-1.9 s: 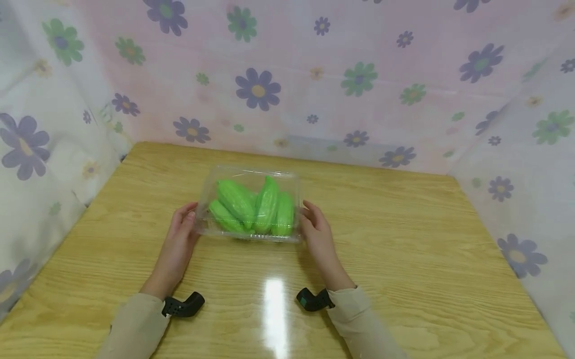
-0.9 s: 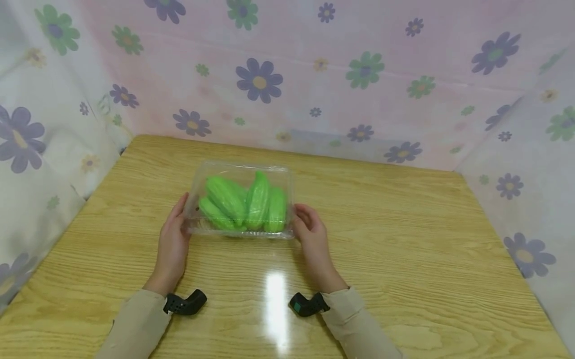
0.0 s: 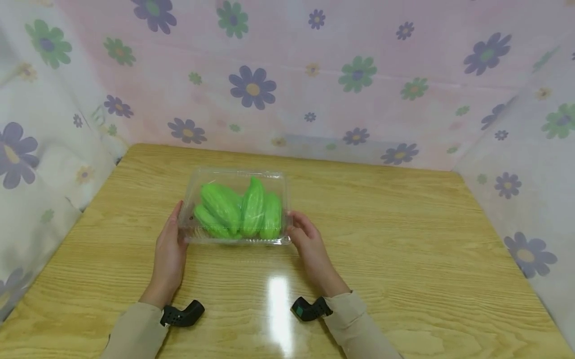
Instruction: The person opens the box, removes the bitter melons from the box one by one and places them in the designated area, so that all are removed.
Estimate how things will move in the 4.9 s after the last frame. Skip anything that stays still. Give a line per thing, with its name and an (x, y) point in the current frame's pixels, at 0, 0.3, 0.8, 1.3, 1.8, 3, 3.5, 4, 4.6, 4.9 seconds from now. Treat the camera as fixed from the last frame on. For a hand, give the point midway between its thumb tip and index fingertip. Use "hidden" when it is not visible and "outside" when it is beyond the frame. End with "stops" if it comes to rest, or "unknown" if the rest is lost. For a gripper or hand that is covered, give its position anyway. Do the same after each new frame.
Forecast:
right hand: (292, 221) (285, 224) (282, 229) (282, 232) (282, 234) (281, 241) (283, 230) (287, 228) stops

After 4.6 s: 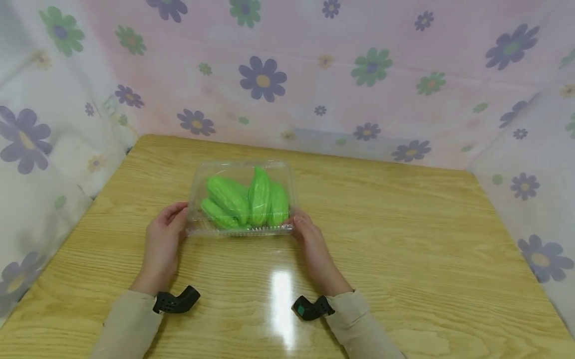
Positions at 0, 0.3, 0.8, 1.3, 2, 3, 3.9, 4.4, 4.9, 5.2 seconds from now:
left hand: (192, 206) (192, 206) (191, 206) (192, 206) (193, 204) (204, 211) (205, 214) (207, 218) stops

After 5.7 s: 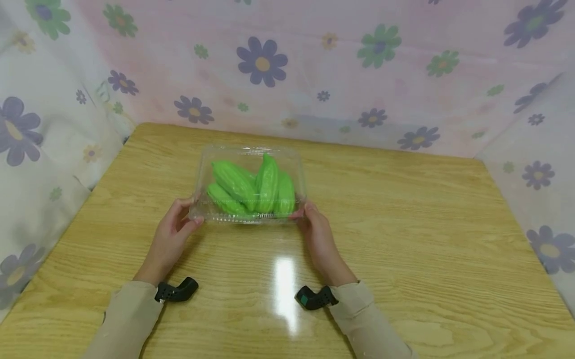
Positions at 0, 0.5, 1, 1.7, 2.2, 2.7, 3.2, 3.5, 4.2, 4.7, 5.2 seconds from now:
clear plastic clamshell box: (250, 188) (250, 189) (249, 188) (247, 190) (245, 190) (247, 191) (245, 195) (244, 199) (246, 213) (244, 215) (242, 219)
left hand: (205, 211) (204, 211) (206, 214) (205, 209) (195, 195) (198, 199) stops
right hand: (307, 210) (307, 211) (302, 213) (300, 214) (295, 211) (299, 203) (298, 205) (299, 207) (302, 215) (303, 216) (305, 210)

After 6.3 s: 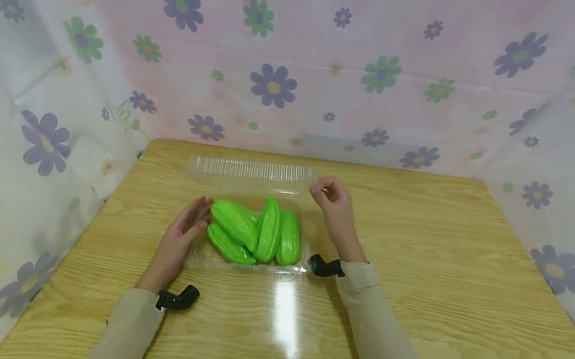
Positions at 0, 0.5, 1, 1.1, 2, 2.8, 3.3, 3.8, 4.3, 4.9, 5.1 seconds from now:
right hand: (319, 189) (317, 183) (320, 182) (319, 182) (318, 184) (317, 188) (316, 189) (315, 190) (316, 190) (341, 181) (345, 176)

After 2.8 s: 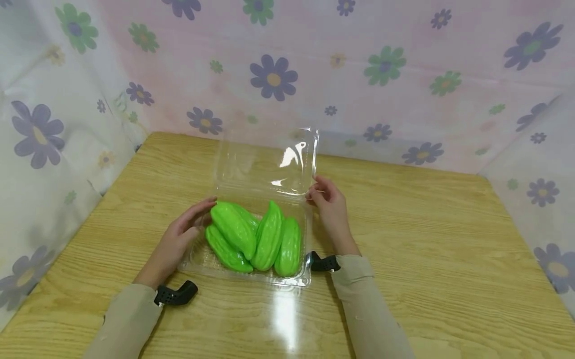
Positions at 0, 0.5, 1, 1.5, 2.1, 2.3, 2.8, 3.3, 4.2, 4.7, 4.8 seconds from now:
right hand: (317, 184) (316, 185) (315, 186) (316, 186) (342, 177) (346, 172) (321, 171) (278, 188) (236, 222) (240, 221) (241, 218)

